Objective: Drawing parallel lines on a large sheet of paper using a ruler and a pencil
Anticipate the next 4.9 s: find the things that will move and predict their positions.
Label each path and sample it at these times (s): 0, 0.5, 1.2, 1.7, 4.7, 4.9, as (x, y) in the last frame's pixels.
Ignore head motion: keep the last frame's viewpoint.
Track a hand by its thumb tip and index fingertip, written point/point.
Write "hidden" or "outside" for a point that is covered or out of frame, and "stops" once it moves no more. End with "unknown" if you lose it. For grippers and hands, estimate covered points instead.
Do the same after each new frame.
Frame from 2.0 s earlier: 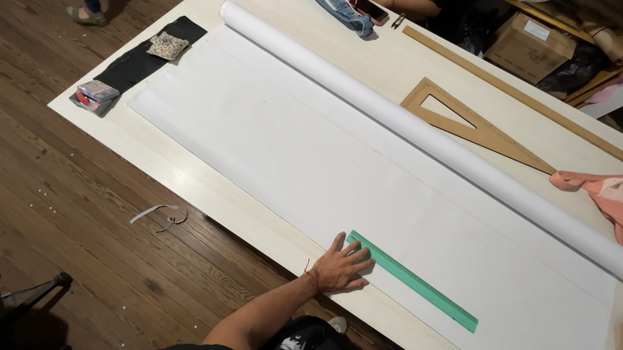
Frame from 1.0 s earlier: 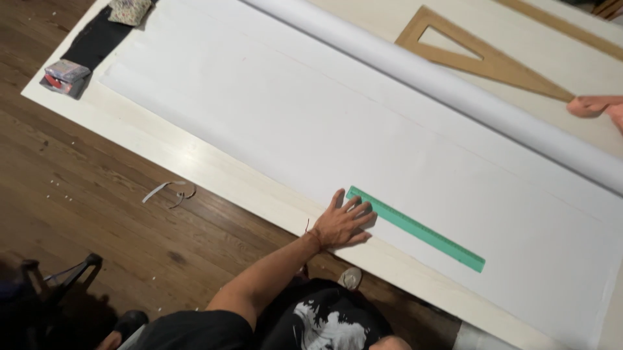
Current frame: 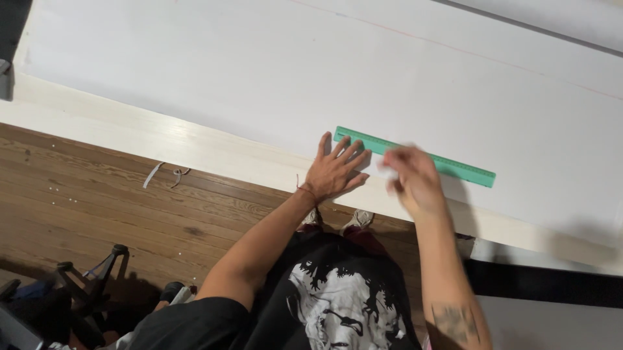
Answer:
green plastic ruler: (428, 160) (412, 154) (413, 155) (413, 155) (504, 190) (492, 200)
small pink marking chalk: (386, 158) (347, 123) (346, 124) (346, 123) hidden hidden
left hand: (368, 174)/(370, 151) (369, 174)/(369, 150) (371, 174)/(373, 151) (372, 174)/(373, 150) (449, 120)/(452, 117) (461, 122)/(465, 121)
right hand: (389, 155)/(391, 155) (349, 124)/(347, 119) (346, 125)/(346, 120) (348, 125)/(345, 120) outside outside

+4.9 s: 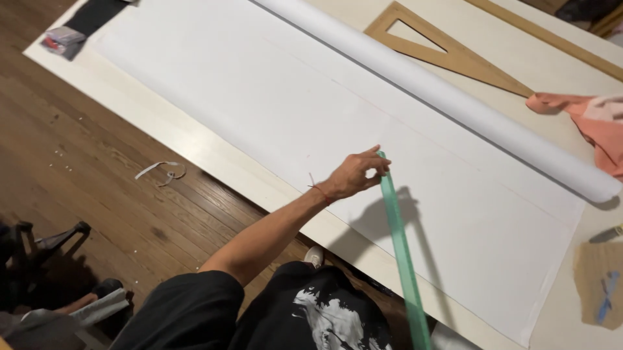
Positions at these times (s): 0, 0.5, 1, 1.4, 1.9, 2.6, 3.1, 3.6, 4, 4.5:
green plastic ruler: (405, 258) (434, 252) (541, 308) (505, 277) (495, 253) (509, 251) (507, 253) (504, 256) stops
small pink marking chalk: hidden hidden hidden hidden (478, 329) (519, 326) (519, 329) (523, 325) (526, 316) (549, 274)
left hand: (384, 175)/(386, 174) (428, 177)/(424, 182) (417, 180)/(411, 164) (489, 268)/(492, 240) (480, 262)/(497, 231) (489, 272)/(508, 230) (489, 273)/(507, 231) stops
right hand: (613, 293)/(599, 277) (426, 308)/(422, 309) (513, 333)/(507, 330) (476, 303)/(468, 299) (482, 335)/(474, 332) (522, 332)/(521, 328) (522, 331)/(522, 327) (528, 332)/(531, 328) (536, 320)/(539, 318) (552, 272)/(556, 273)

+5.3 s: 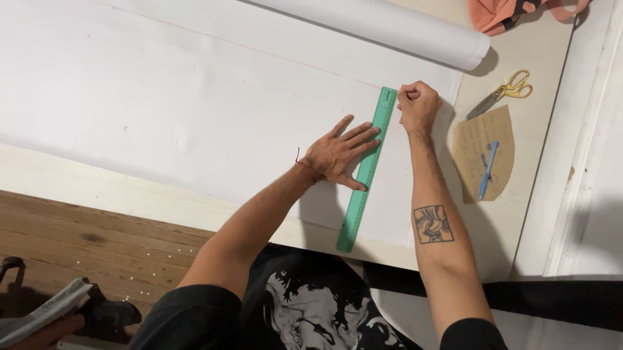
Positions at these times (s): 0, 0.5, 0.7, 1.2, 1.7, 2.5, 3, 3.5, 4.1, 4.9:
green plastic ruler: (367, 169) (367, 171) (366, 169) (322, 161) (301, 178) (301, 178) (311, 159) (314, 160) stops
small pink marking chalk: (399, 93) (376, 177) (355, 243) (419, 237) (396, 212) (389, 222) (359, 231) (354, 241) (371, 231) (365, 230)
left hand: (366, 195)/(381, 142) (364, 194)/(379, 142) (364, 194)/(378, 142) (321, 181)/(333, 127) (379, 199)/(382, 140) (229, 206)/(196, 155) (309, 195)/(323, 148) (311, 177)/(328, 122) (313, 181)/(329, 123) (313, 181)/(330, 123)
right hand: (402, 94)/(400, 90) (374, 176)/(381, 184) (352, 238)/(356, 236) (419, 241)/(423, 235) (396, 217)/(399, 211) (389, 224)/(392, 220) (358, 232)/(363, 226) (354, 242)/(357, 238) (372, 233)/(375, 227) (365, 231)/(369, 225)

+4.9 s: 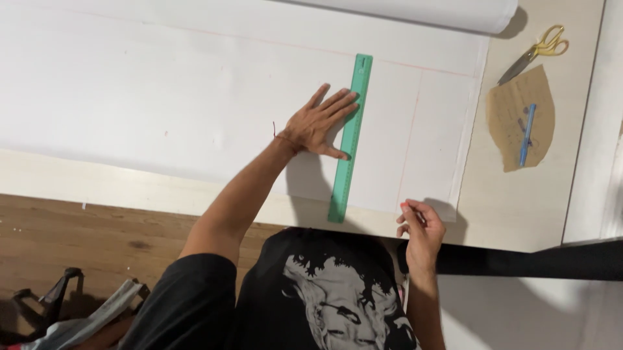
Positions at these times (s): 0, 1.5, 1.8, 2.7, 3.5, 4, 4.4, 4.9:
green plastic ruler: (350, 138) (348, 139) (349, 137) (351, 136) (350, 136) (348, 134) (333, 134) (300, 127)
small pink marking chalk: (404, 204) (386, 194) (399, 185) (387, 75) (378, 62) (349, 205) (417, 191) (413, 189)
left hand: (348, 161)/(359, 101) (347, 160)/(358, 102) (347, 161)/(358, 101) (350, 162)/(361, 102) (350, 161)/(361, 103) (348, 160)/(359, 101) (333, 156)/(342, 98) (302, 153)/(308, 93)
right hand: (405, 205)/(408, 200) (387, 196)/(390, 190) (400, 187)/(405, 180) (387, 72)/(392, 70) (380, 68)/(377, 67) (349, 208)/(349, 204) (416, 192)/(421, 186) (416, 192)/(426, 185)

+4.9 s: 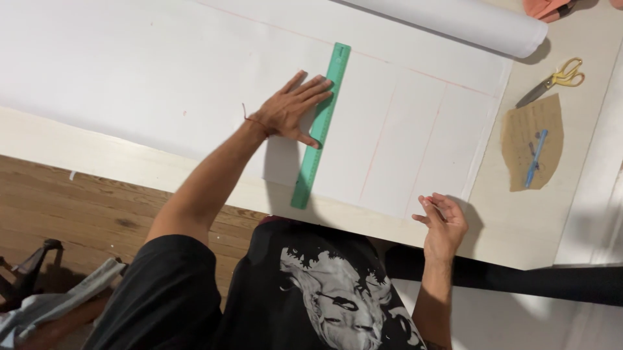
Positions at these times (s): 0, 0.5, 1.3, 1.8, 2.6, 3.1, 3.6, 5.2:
green plastic ruler: (321, 125) (321, 125) (320, 124) (319, 124) (322, 123) (322, 125) (321, 123) (278, 115)
small pink marking chalk: (422, 198) (396, 208) (390, 194) (381, 187) (375, 60) (358, 52) (352, 67) hidden
left hand: (319, 151)/(331, 92) (319, 151)/(333, 91) (317, 150)/(331, 90) (317, 149)/(332, 91) (320, 149)/(335, 92) (321, 151)/(335, 92) (320, 150)/(335, 92) (186, 115)/(156, 81)
right hand: (424, 201)/(435, 195) (395, 210)/(401, 205) (388, 196)/(391, 192) (379, 188)/(383, 183) (373, 59)/(376, 57) (361, 51)/(359, 51) (352, 70)/(349, 72) (461, 218)/(465, 218)

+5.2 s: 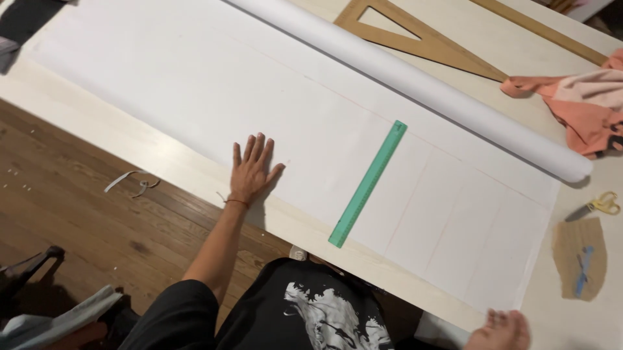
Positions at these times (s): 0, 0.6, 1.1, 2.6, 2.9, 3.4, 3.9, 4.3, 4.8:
small pink marking chalk: hidden hidden hidden (499, 302) (498, 304) (482, 275) (465, 245) (432, 191) (402, 130)
left hand: (283, 165)/(271, 134) (285, 177)/(266, 139) (358, 186)/(374, 154) (359, 192)/(377, 151) stops
right hand: (516, 313)/(519, 313) (502, 302)/(507, 307) (499, 303)/(503, 308) (501, 303)/(503, 306) (498, 306)/(501, 306) (491, 307)/(496, 309) (463, 246)/(471, 247) (432, 192)/(437, 189) (402, 130)/(405, 129)

